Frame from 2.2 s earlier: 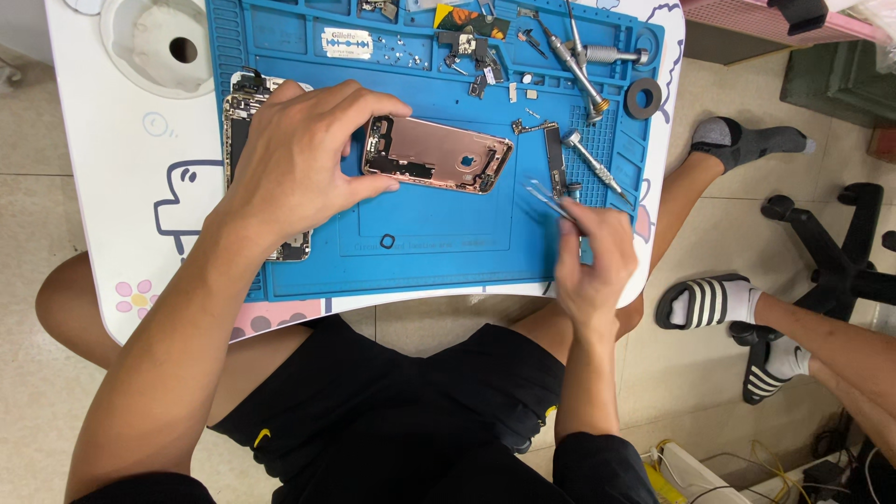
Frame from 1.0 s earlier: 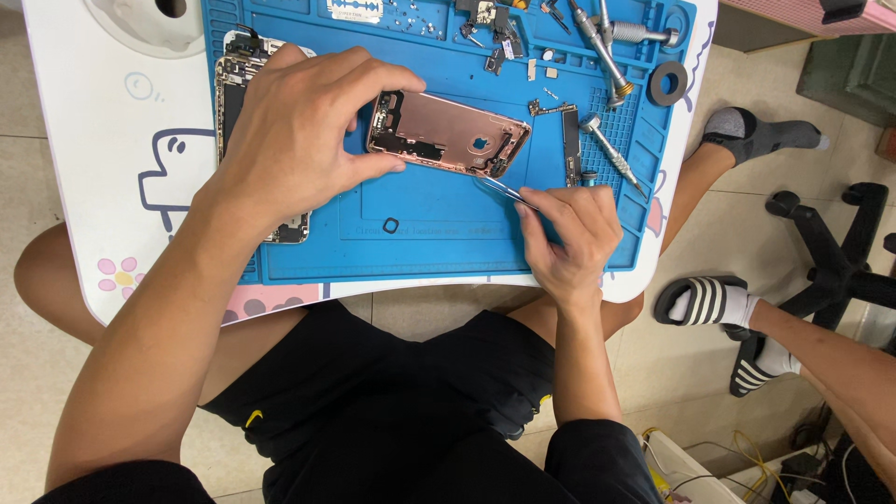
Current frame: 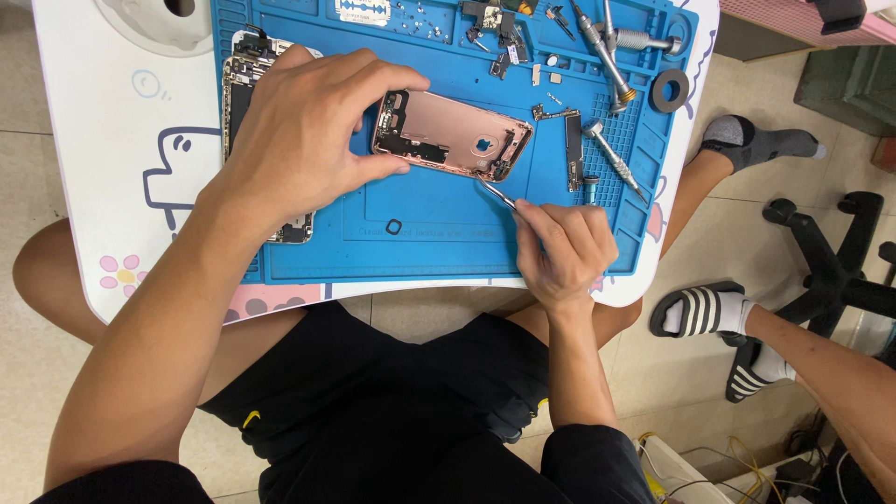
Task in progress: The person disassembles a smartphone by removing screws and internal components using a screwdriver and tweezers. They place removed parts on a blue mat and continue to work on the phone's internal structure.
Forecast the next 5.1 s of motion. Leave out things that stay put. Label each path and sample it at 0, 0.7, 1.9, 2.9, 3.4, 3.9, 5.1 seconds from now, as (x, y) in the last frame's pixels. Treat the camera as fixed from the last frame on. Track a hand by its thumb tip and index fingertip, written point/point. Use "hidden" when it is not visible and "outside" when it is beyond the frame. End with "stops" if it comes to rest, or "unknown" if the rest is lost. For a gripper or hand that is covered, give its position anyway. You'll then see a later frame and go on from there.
curved metal tweezers: (508, 202) (531, 200) (530, 211) (531, 205) (533, 207) (531, 202) (518, 187)
left hand: (407, 171)/(418, 85) (407, 171)/(415, 77) (415, 177)/(416, 86) (417, 178)/(412, 100) (422, 180)/(409, 100) (423, 182)/(409, 101) (427, 186)/(398, 127)
right hand: (522, 206)/(520, 205) (542, 203)/(544, 205) (537, 216)/(542, 215) (532, 206)/(539, 198) (538, 208)/(537, 199) (527, 202)/(531, 190) (522, 204)/(528, 180)

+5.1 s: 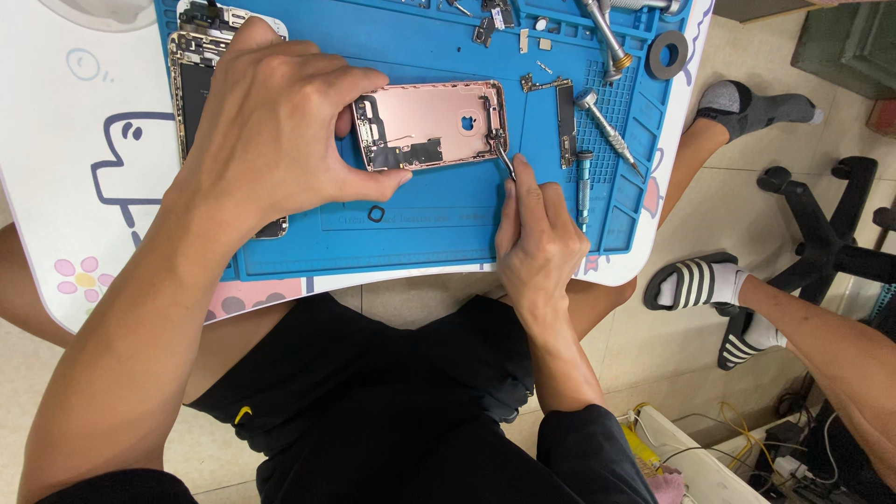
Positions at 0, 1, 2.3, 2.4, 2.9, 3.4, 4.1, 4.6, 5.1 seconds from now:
rose gold phone housing: (430, 125) (430, 124) (432, 124) (432, 126) (432, 128) (430, 135) (457, 136) stops
left hand: (409, 169)/(375, 105) (409, 171)/(374, 111) (412, 174)/(377, 105) (412, 176)/(376, 102) (404, 171)/(367, 115) (402, 182)/(380, 93) (477, 181)/(484, 104) stops

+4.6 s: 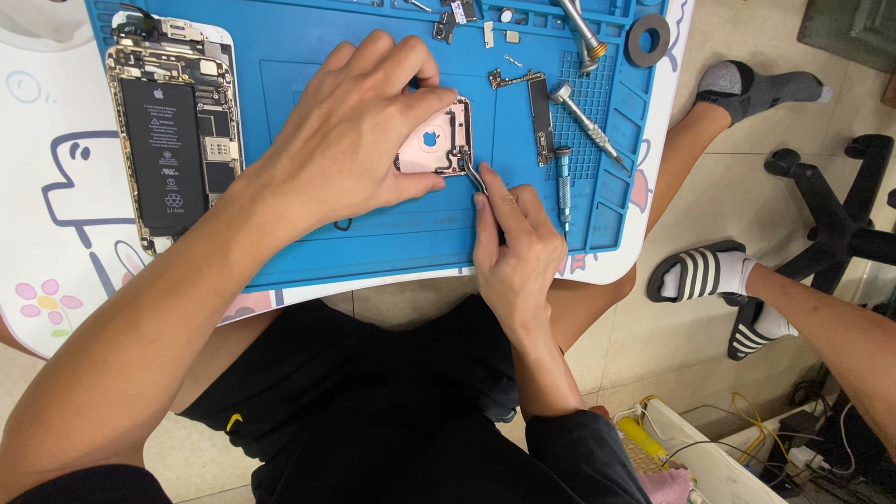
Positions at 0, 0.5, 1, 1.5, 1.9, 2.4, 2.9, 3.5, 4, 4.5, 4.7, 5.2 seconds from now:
rose gold phone housing: (417, 139) (415, 139) (414, 140) (414, 142) (414, 142) (415, 144) (411, 153) stops
curved metal tweezers: (477, 181) (478, 176) (474, 176) (476, 175) (473, 176) (478, 179) (476, 186) (475, 187) (470, 193) (459, 183) (458, 181) (465, 185)
left hand: (437, 186)/(442, 109) (441, 186)/(440, 104) (441, 187)/(439, 106) (441, 186)/(434, 108) (434, 177)/(428, 111) (446, 184)/(432, 110) (438, 195)/(424, 127) (437, 196)/(428, 122) (434, 198)/(425, 128) (421, 193)/(415, 132) stops
right hand: (486, 196)/(486, 166) (491, 191)/(484, 160) (486, 194)/(483, 162) (487, 193)/(482, 161) (486, 196)/(483, 162) (488, 196)/(481, 163) (487, 205)/(484, 168) (487, 202)/(480, 169) (478, 206)/(472, 170) (467, 201)/(469, 169) stops

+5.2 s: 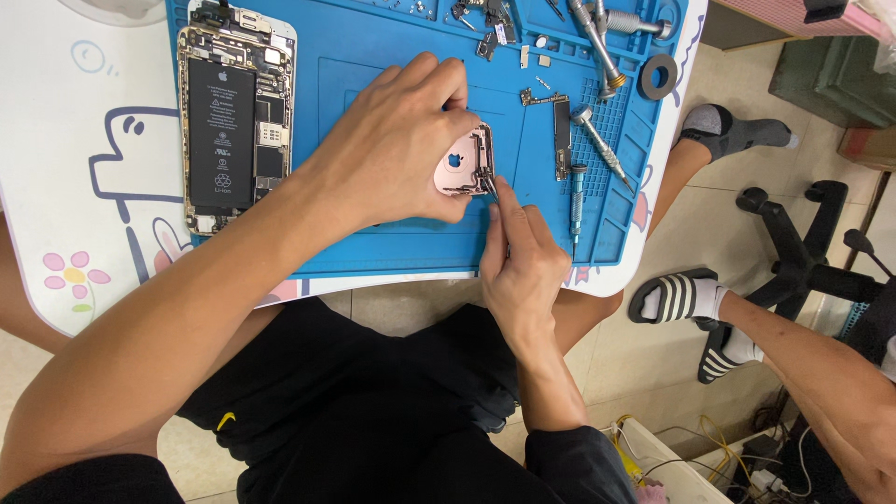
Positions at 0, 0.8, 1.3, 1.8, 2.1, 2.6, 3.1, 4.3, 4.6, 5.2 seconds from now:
rose gold phone housing: (445, 161) (437, 162) (431, 162) (424, 169) (429, 163) (434, 141) (435, 143) (434, 145) (438, 143) (438, 134)
curved metal tweezers: (494, 195) (504, 222) (526, 233) (535, 226) (537, 218) (544, 175) (526, 164) (527, 176) (527, 176) hidden
teal precision screwdriver: (577, 206) (577, 206) (577, 206) (577, 206) (577, 206) hidden hidden (628, 206) (628, 214) (510, 165)
left hand: (458, 201)/(452, 141) (444, 192)/(468, 126) (435, 215)/(445, 134) (373, 217)/(389, 131) (372, 197)/(389, 121) (387, 145)/(366, 118) (387, 138)/(355, 131) (383, 138)/(369, 132) (383, 138)/(375, 129) (380, 141)/(398, 95)
right hand: (499, 210)/(499, 178) (503, 224)/(504, 202) (523, 233)/(535, 229) (535, 229)/(541, 221) (534, 223)/(549, 203) (544, 170)/(553, 168) (527, 168)/(533, 161) (619, 213)/(625, 215) (622, 220)/(718, 201) (495, 167)/(573, 163)

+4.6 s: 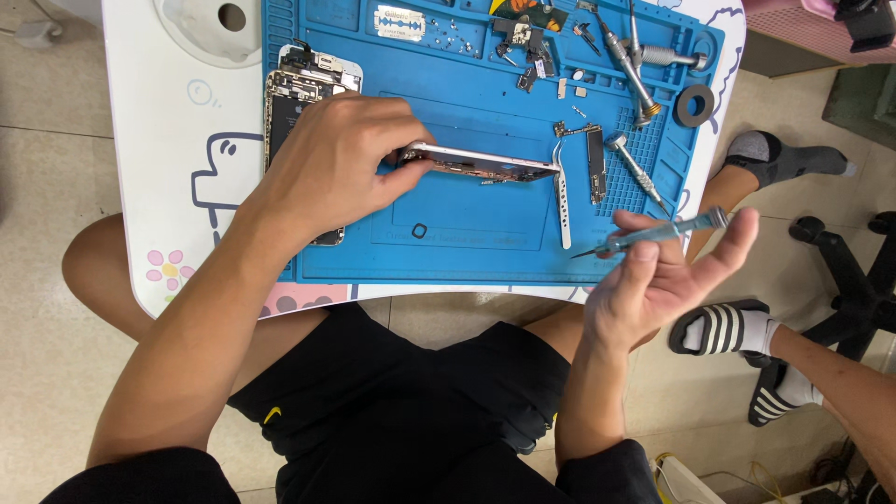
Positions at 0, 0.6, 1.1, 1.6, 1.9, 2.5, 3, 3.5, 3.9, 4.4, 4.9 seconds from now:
teal precision screwdriver: (658, 234) (542, 184) (529, 176) (522, 170) (519, 171) (517, 167) (512, 167) (516, 167) (516, 175) (505, 176) (502, 174)
left hand: (427, 159)/(421, 151) (425, 161)/(443, 122) (424, 165)/(448, 97) (425, 169)/(443, 109) (423, 169)/(442, 101) (423, 169)/(443, 104) (423, 171)/(435, 119) (423, 165)/(428, 134) (419, 163)/(414, 154) stops
right hand: (651, 239)/(750, 223) (527, 186)/(600, 183) (514, 181)/(582, 183) (513, 174)/(570, 172) (510, 174)/(567, 169) (507, 171)/(562, 162) (502, 172)/(556, 163) (502, 171)/(558, 163) (505, 180)/(552, 184) (494, 180)/(536, 185) (492, 176)/(529, 178)

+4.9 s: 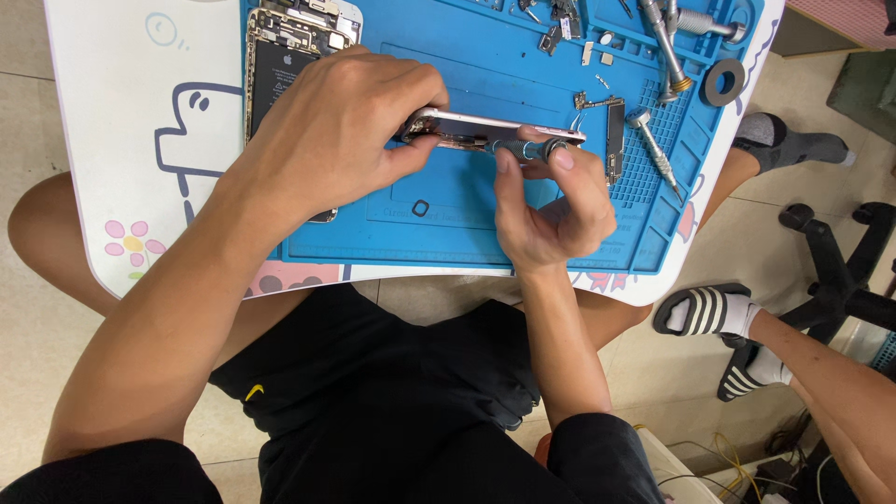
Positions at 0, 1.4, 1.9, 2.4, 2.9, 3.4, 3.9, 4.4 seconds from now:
right hand: (509, 150)/(559, 157) (528, 148)/(573, 146) (491, 154)/(562, 153) (518, 145)/(563, 154) (527, 153)/(557, 146) (507, 140)/(576, 148) (521, 147)/(577, 138) (526, 149)/(581, 132)

